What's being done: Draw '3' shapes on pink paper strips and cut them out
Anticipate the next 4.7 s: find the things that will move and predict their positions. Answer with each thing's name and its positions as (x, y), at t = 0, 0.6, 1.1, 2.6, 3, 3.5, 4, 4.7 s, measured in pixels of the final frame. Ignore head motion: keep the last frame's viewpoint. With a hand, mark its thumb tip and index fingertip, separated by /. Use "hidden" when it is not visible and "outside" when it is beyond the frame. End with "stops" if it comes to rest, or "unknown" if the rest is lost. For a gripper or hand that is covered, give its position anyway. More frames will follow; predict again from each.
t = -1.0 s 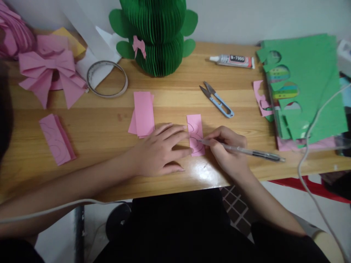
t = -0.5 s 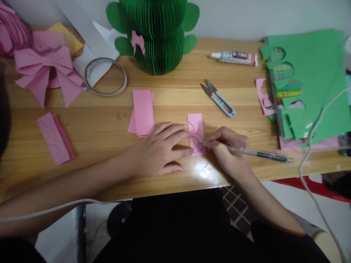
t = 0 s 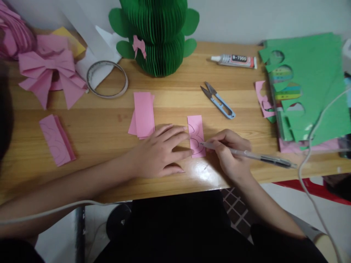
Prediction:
clear pen: (248, 155) (236, 164) (230, 162) (241, 150) (238, 152) (234, 155) (244, 150) (247, 154)
right hand: (213, 141)/(210, 146) (209, 146)/(206, 145) (205, 147)/(199, 145) (218, 137)/(210, 131) (214, 140)/(206, 133) (210, 143)/(202, 135) (213, 138)/(212, 137) (208, 144)/(212, 151)

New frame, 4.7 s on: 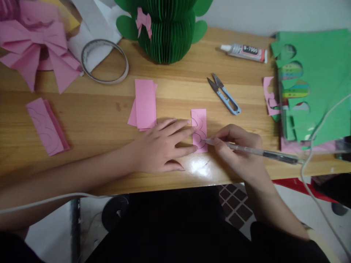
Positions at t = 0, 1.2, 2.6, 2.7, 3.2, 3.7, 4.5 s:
clear pen: (253, 151) (248, 152) (256, 142) (255, 141) (257, 139) (268, 147) (277, 151)
pink '3'-shaped paper template: (200, 132) (199, 132) (199, 132) (199, 133) (200, 133) (200, 130) (188, 103)
left hand: (185, 168)/(194, 149) (185, 169)/(196, 149) (183, 166)/(194, 148) (184, 162)/(194, 143) (200, 146)/(195, 142) (199, 139)/(190, 143) (189, 117)/(181, 118)
right hand: (212, 140)/(216, 146) (210, 146)/(209, 149) (244, 124)/(229, 122) (245, 123)/(229, 121) (258, 123)/(228, 121) (276, 131)/(236, 126) (287, 134)/(243, 130)

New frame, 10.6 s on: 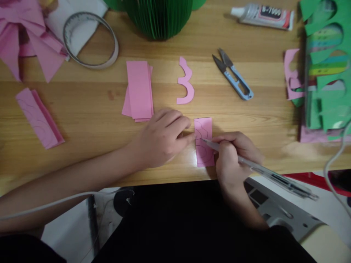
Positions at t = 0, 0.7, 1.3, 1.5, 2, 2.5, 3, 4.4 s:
clear pen: (259, 169) (257, 170) (255, 169) (254, 169) (255, 169) (255, 168) (255, 166) (215, 174)
folded pink paper strip: (205, 142) (204, 142) (204, 142) (204, 142) (204, 142) (204, 142) (205, 143) (194, 170)
left hand: (194, 135)/(183, 139) (194, 135)/(185, 139) (193, 135)/(184, 139) (193, 135)/(185, 139) (193, 135)/(184, 141) (193, 135)/(185, 140) (192, 135)/(186, 139) (189, 199)/(187, 189)
right hand: (223, 142)/(211, 141) (219, 142)/(209, 143) (218, 141)/(208, 143) (219, 142)/(207, 143) (218, 142)/(206, 142) (217, 141)/(207, 142) (219, 142)/(207, 142) (205, 167)/(194, 148)

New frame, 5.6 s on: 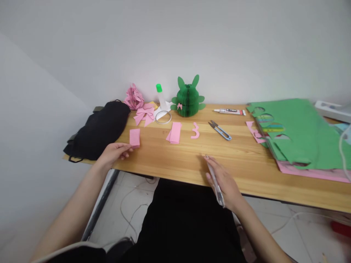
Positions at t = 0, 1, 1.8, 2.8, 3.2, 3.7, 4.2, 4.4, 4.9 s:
clear pen: (215, 180) (222, 144) (219, 138) (215, 146) (219, 142) (209, 145) (217, 146) (214, 148) (211, 156)
pink '3'-shaped paper template: (196, 131) (196, 131) (196, 131) (196, 131) (196, 128) (196, 128) (202, 145) (202, 144) (202, 150)
folded pink paper strip: (175, 132) (175, 132) (175, 127) (206, 158) (207, 151) (202, 157) stops
left hand: (136, 143)/(129, 149) (174, 140)/(175, 134) (168, 127)/(170, 128) (192, 141)/(193, 138) (194, 134)/(193, 136) (194, 132)/(193, 135) (203, 152)/(201, 154) (203, 153)/(199, 153) (191, 144)/(192, 147)
right hand: (207, 174)/(203, 158) (213, 135)/(208, 130) (211, 130)/(208, 128) (210, 146)/(206, 139) (214, 143)/(210, 134) (204, 143)/(204, 139) (203, 144)/(208, 141) (203, 145)/(208, 139) (205, 153)/(207, 147)

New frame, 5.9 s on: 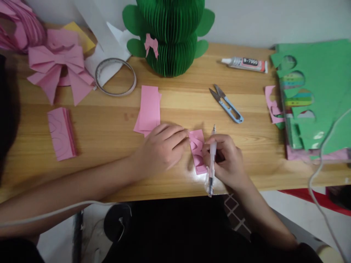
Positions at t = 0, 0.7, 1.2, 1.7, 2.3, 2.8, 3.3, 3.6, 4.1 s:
clear pen: (212, 161) (211, 161) (211, 161) (212, 160) (208, 154) (207, 154) stops
left hand: (183, 145)/(190, 142) (182, 143)/(188, 142) (180, 141)/(188, 140) (183, 142)/(188, 139) (183, 143)/(186, 140) (183, 144)/(188, 141) (183, 144)/(187, 141) (183, 145)/(187, 141) (182, 152)/(190, 152)

